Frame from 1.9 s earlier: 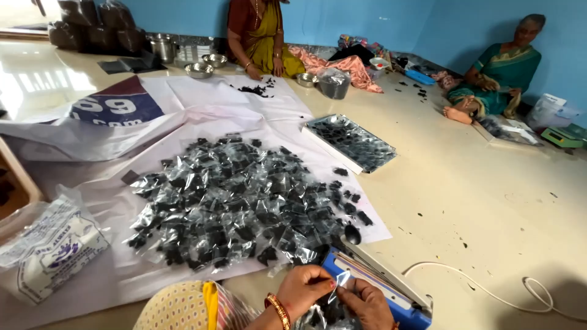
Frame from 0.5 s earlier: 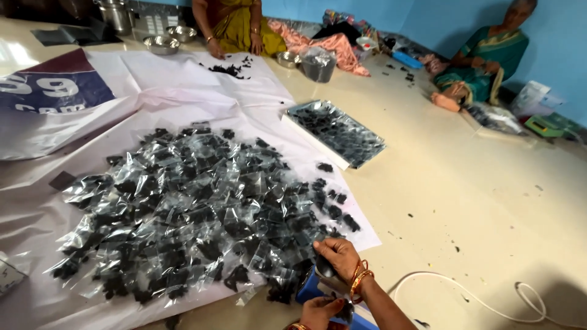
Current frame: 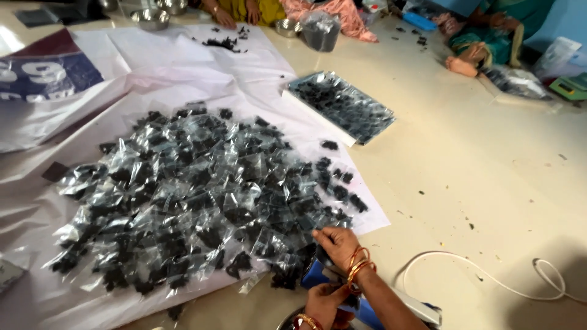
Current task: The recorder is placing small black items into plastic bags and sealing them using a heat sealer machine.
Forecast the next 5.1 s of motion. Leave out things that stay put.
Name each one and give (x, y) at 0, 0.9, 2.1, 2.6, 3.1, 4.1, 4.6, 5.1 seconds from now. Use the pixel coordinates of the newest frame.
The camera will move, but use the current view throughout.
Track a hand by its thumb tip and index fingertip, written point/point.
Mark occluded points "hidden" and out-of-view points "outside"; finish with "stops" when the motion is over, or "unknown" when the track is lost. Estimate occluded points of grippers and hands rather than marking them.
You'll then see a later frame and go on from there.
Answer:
blue heat sealer with lever: (358, 295) (381, 306) (381, 306) (381, 306) (353, 307) (342, 294) (343, 303) (341, 297)
small clear bag of black pieces: (347, 301) (235, 234) hidden hidden hidden hidden hidden hidden
small clear bag of black pieces: hidden hidden outside (344, 322) (343, 302) (336, 292) (340, 301) (343, 304)
left hand: (347, 285)/(350, 290) (248, 243)/(237, 239) outside (337, 311)/(333, 307) (341, 290)/(339, 290) (340, 285)/(331, 288) (336, 283)/(331, 286) (340, 290)/(337, 291)
right hand: (314, 233)/(330, 246) (378, 324)/(380, 318) outside/(342, 325) (352, 320)/(361, 316) (352, 248)/(349, 242) (345, 227)/(348, 248) (316, 239)/(329, 249) (315, 238)/(325, 247)

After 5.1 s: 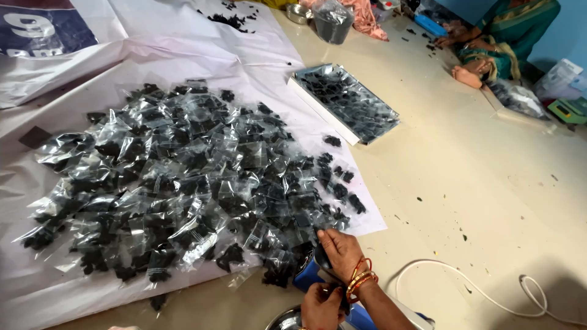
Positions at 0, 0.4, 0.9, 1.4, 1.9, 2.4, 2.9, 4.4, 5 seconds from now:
blue heat sealer with lever: (353, 303) (370, 308) outside outside outside outside outside (357, 321) (360, 307)
small clear bag of black pieces: (339, 303) (335, 302) (334, 296) outside (284, 273) hidden hidden hidden hidden
small clear bag of black pieces: hidden hidden hidden hidden hidden outside (326, 329) (342, 302) (340, 301)
left hand: (338, 288)/(334, 289) (337, 283)/(332, 287) (327, 292)/(320, 286) (326, 307)/(318, 307) (286, 270)/(275, 258) (330, 317)/(325, 310) (329, 313)/(327, 312) (342, 297)/(343, 300) (338, 287)/(338, 296)
right hand: (320, 233)/(329, 244) (317, 233)/(326, 245) (395, 282)/(384, 284) (325, 325)/(324, 320) outside (340, 329)/(336, 308) (341, 329)/(337, 317) (329, 243)/(331, 244) (321, 240)/(325, 244)

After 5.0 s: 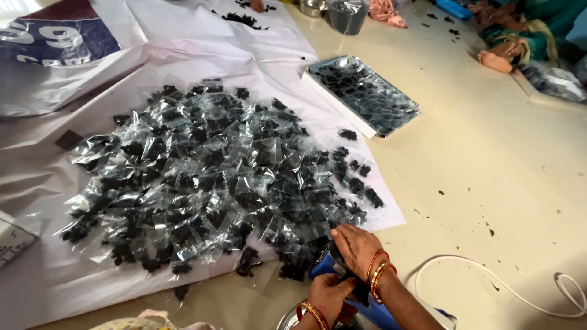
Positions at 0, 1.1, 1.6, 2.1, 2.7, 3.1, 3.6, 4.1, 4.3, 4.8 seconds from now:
blue heat sealer with lever: (371, 295) (393, 310) (393, 310) (393, 310) (393, 310) (393, 310) (393, 310) (393, 310) (393, 310) (375, 321)
small clear bag of black pieces: (356, 291) (336, 327) (286, 261) hidden hidden hidden hidden hidden hidden hidden
small clear bag of black pieces: hidden hidden hidden (340, 328) (337, 315) (335, 317) (343, 322) (351, 312) (357, 302) (355, 297)
left hand: (354, 278)/(353, 286) (331, 301)/(326, 296) (286, 256)/(262, 243) (318, 304)/(304, 307) outside/(357, 329) outside/(361, 324) (354, 313)/(355, 310) (347, 293)/(347, 293) (350, 299)/(348, 301) (355, 290)/(353, 296)
right hand: (335, 231)/(340, 236) (349, 303)/(348, 309) unknown

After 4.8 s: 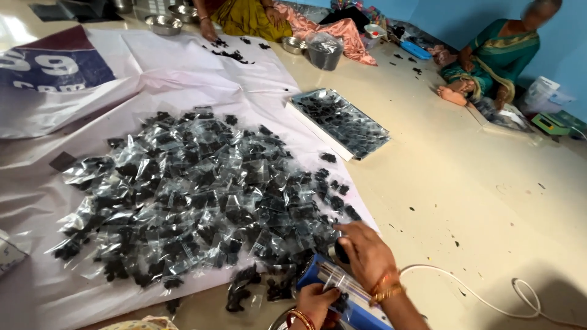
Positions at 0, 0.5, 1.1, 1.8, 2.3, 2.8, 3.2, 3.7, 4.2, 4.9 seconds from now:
blue heat sealer with lever: (354, 293) (349, 295) (350, 296) (372, 311) stops
small clear bag of black pieces: (338, 295) (340, 293) (338, 295) (343, 305) (319, 310) (269, 253) hidden hidden hidden hidden
small clear bag of black pieces: hidden hidden hidden hidden hidden hidden outside (328, 322) (339, 315) (332, 320)
left hand: (339, 288)/(337, 294) (340, 283)/(339, 290) (341, 281)/(338, 292) (343, 302)/(341, 300) (323, 287)/(317, 284) (273, 252)/(259, 248) outside/(294, 327) outside/(322, 311) (335, 306)/(336, 306) (340, 311)/(341, 310)
right hand: (352, 236)/(348, 227) (320, 234)/(329, 243) (317, 235)/(324, 243) (376, 281)/(372, 281) (330, 299)/(332, 302) unknown

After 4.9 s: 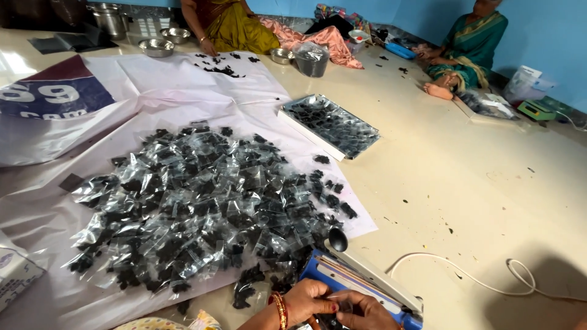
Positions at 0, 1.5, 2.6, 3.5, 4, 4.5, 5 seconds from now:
blue heat sealer with lever: (361, 283) (343, 283) (350, 276) (350, 276) (336, 274) (336, 277) (332, 281)
small clear bag of black pieces: (330, 313) (336, 288) (346, 303) (349, 300) (338, 291) (338, 290) (337, 295)
left hand: (336, 304)/(338, 304) (337, 288)/(335, 290) (343, 310)/(342, 307) (344, 299)/(344, 299) (333, 282)/(335, 285) stops
right hand: (339, 317)/(330, 300) (319, 225)/(326, 235) (356, 298)/(368, 290) (360, 288)/(354, 286) (337, 225)/(334, 219) (307, 230)/(320, 240) (303, 234)/(315, 243)

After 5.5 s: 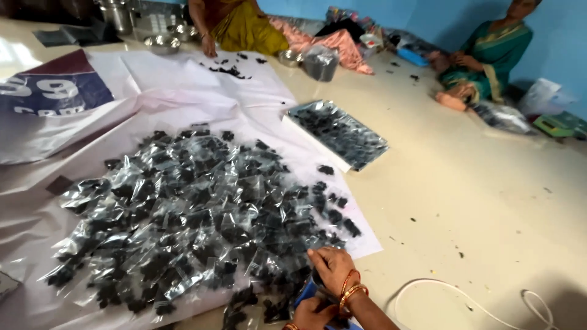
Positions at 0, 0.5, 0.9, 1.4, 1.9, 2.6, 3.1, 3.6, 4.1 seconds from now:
blue heat sealer with lever: (338, 312) (368, 324) (368, 324) (368, 324) (368, 324) (368, 324) (368, 324) (353, 325) (345, 315)
small clear bag of black pieces: (338, 320) outside (295, 323) (270, 274) hidden hidden hidden hidden hidden
small clear bag of black pieces: hidden hidden hidden hidden outside outside outside (341, 323) (339, 315)
left hand: (335, 307)/(334, 303) outside/(344, 329) (301, 304)/(297, 302) (275, 274)/(260, 266) outside outside outside (339, 314)/(337, 314) (339, 305)/(339, 306)
right hand: (311, 250)/(321, 260) (369, 310)/(366, 312) (314, 313)/(313, 315) outside outside/(336, 327) outside/(334, 325) outside (331, 249)/(334, 255) (314, 247)/(327, 262)

